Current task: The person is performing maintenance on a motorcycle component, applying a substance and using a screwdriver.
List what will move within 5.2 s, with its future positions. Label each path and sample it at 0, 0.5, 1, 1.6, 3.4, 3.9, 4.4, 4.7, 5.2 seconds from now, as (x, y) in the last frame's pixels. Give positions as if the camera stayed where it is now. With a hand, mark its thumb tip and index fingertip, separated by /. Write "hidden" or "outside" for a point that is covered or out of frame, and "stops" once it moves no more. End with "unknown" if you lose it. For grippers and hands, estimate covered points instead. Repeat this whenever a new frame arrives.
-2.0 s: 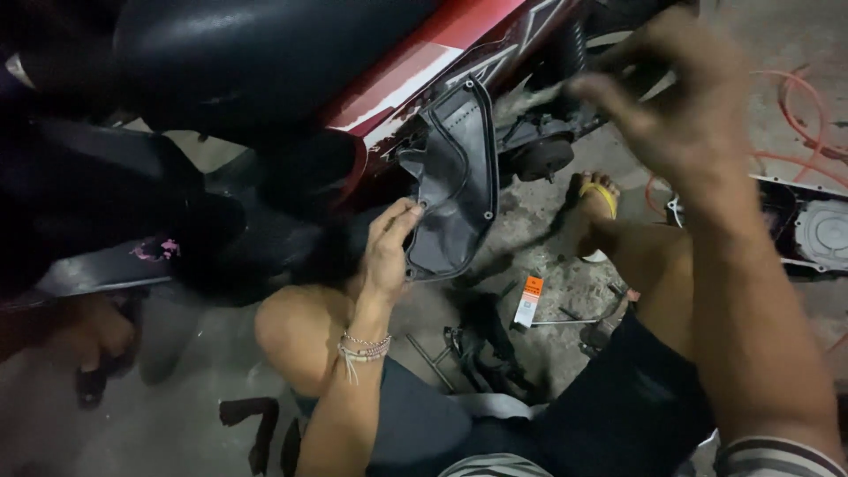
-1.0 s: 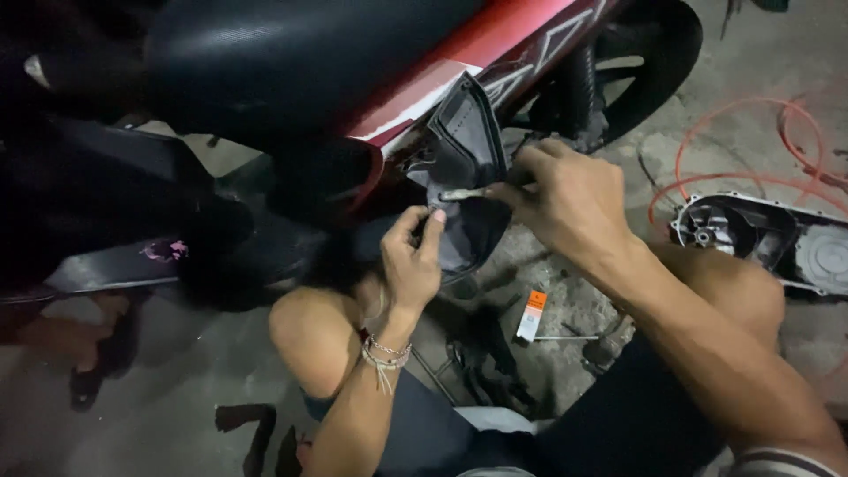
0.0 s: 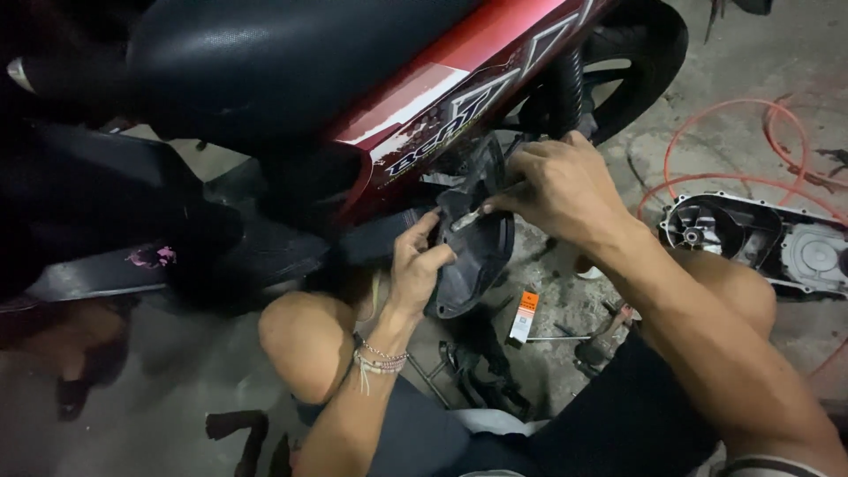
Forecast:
black plastic air filter cover: (474, 232) (469, 230) (457, 227) (452, 237) (435, 199) (384, 248) (386, 241) (441, 236) (455, 194)
air blow gun with metal nozzle: (493, 204) (491, 196) (560, 115) (565, 124) (499, 137) (760, 310) (618, 383) hidden hidden
red-handled screwdriver: hidden hidden hidden hidden hidden hidden hidden (645, 402) (686, 334)
left hand: (460, 253)/(458, 217) (447, 254)/(447, 220) (427, 258)/(442, 218) (433, 273)/(437, 208) (413, 227)/(425, 210) (353, 216)/(370, 207) (347, 260)/(349, 229) (400, 254)/(409, 225) (432, 218)/(458, 191)
right hand: (499, 196)/(520, 178) (489, 197)/(521, 172) (566, 122)/(599, 111) (572, 127)/(589, 127) (475, 167)/(483, 180) (734, 310)/(733, 298) (606, 399)/(601, 378) (639, 430)/(636, 393) (671, 351)/(680, 321)

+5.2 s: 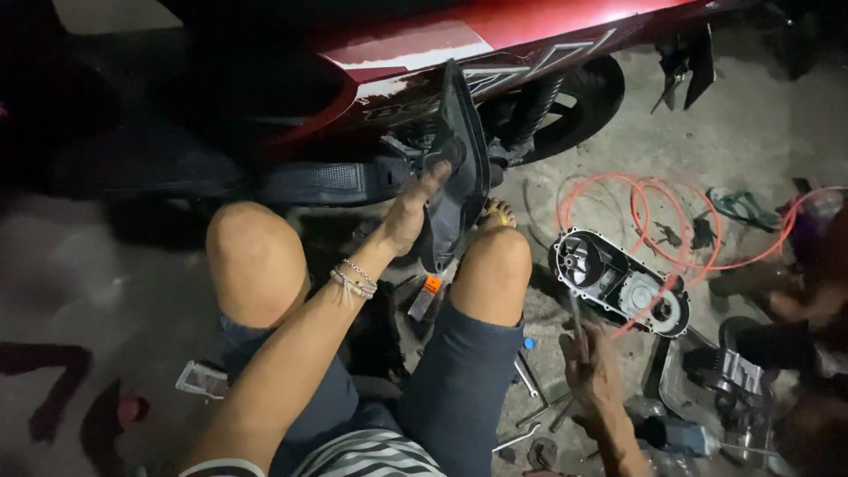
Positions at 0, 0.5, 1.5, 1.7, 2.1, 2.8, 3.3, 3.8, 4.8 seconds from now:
black plastic air filter cover: (454, 166) (469, 157) (474, 155) (471, 151) (492, 167) (481, 154) (458, 143) (454, 141) (449, 150)
red-handled screwdriver: (579, 334) (538, 320) (555, 305) (558, 307) (560, 295) (539, 306) (519, 325) (527, 323) (557, 289)
left hand: (433, 179)/(451, 166) (461, 182)/(471, 176) (474, 187)/(480, 186) (476, 187)/(473, 192) (491, 206)/(491, 200) (485, 191)/(485, 189) (452, 185)/(467, 174) (457, 177)/(465, 173) (459, 187)/(451, 177)
right hand: (564, 347)/(577, 323) (539, 351)/(548, 328) (549, 335)/(556, 319) (550, 336)/(555, 326) (553, 322)/(553, 317) (532, 336)/(537, 329) (522, 355)/(529, 339) (532, 351)/(540, 345) (546, 331)/(558, 320)

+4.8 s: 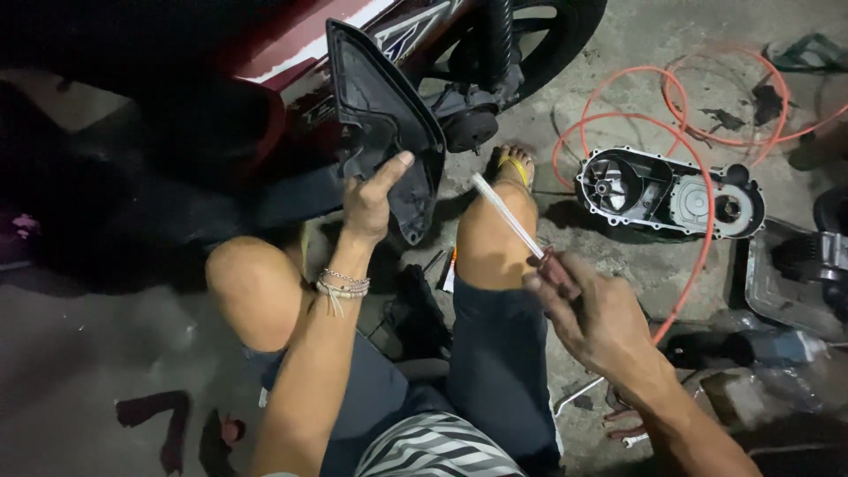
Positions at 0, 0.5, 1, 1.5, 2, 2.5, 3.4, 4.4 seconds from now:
black plastic air filter cover: (387, 129) (389, 127) (418, 152) (410, 242) (383, 105) (326, 115) (399, 170) (417, 162)
red-handled screwdriver: (534, 248) (587, 263) hidden hidden hidden hidden hidden hidden
left hand: (409, 164)/(402, 155) (379, 157)/(390, 142) (407, 175)/(408, 151) (379, 221)/(398, 216) (191, 121)/(294, 124) (398, 158)/(361, 112) (350, 119)/(376, 111) (346, 138)/(378, 127)
right hand: (529, 298)/(544, 281) (591, 298)/(597, 284) (558, 299)/(568, 300) (526, 124)/(508, 114) (530, 73)/(518, 63) (437, 113)/(429, 121) (399, 120)/(410, 114) (424, 89)/(433, 84)

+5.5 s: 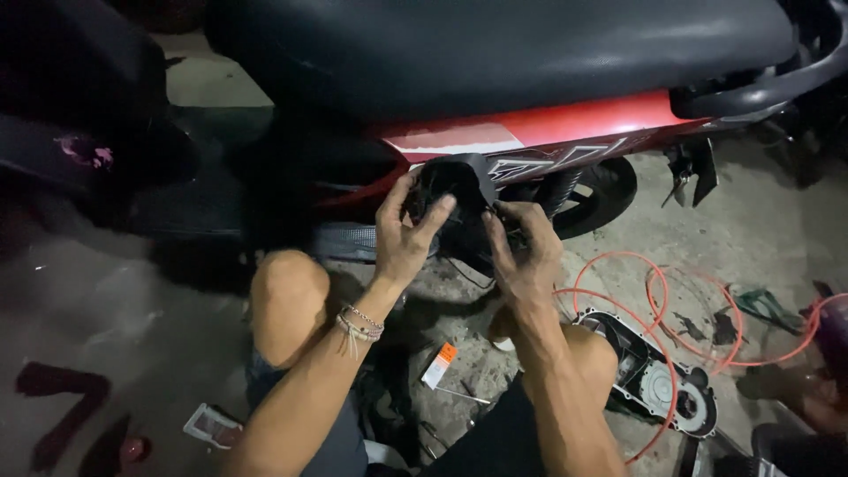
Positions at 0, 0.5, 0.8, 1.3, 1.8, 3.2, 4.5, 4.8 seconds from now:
black plastic air filter cover: (457, 205) (457, 219) (457, 234) (458, 245) (441, 260) (428, 257) (442, 253) (447, 190)
left hand: (457, 200)/(435, 167) (458, 238)/(424, 157) (453, 250)/(435, 166) (439, 235)/(445, 186) (435, 230)/(439, 188) (425, 228)/(431, 199) (419, 201)/(438, 175) (379, 210)/(408, 187)
right hand: (485, 214)/(496, 206) (472, 218)/(478, 213) (484, 213)/(489, 210) (480, 208)/(500, 191) (468, 214)/(472, 206) (458, 249)/(451, 235) (508, 210)/(509, 208) (527, 214)/(527, 207)

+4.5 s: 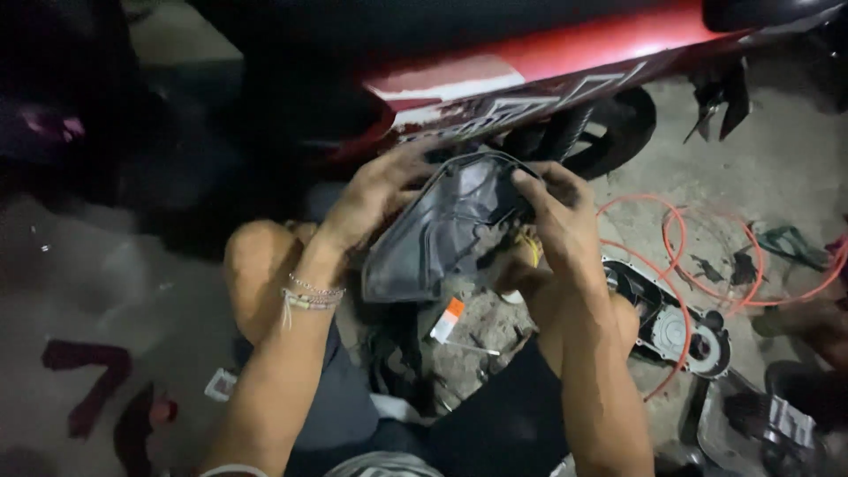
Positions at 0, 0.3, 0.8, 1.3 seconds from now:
black plastic air filter cover: (444, 225) (447, 155) (431, 167) (429, 167)
left hand: (412, 170)/(435, 138) (372, 180)/(405, 153) (449, 188)/(401, 175) (439, 202)/(431, 202)
right hand: (516, 175)/(518, 173) (538, 179)/(539, 171) (488, 204)/(497, 192) (462, 188)/(472, 166)

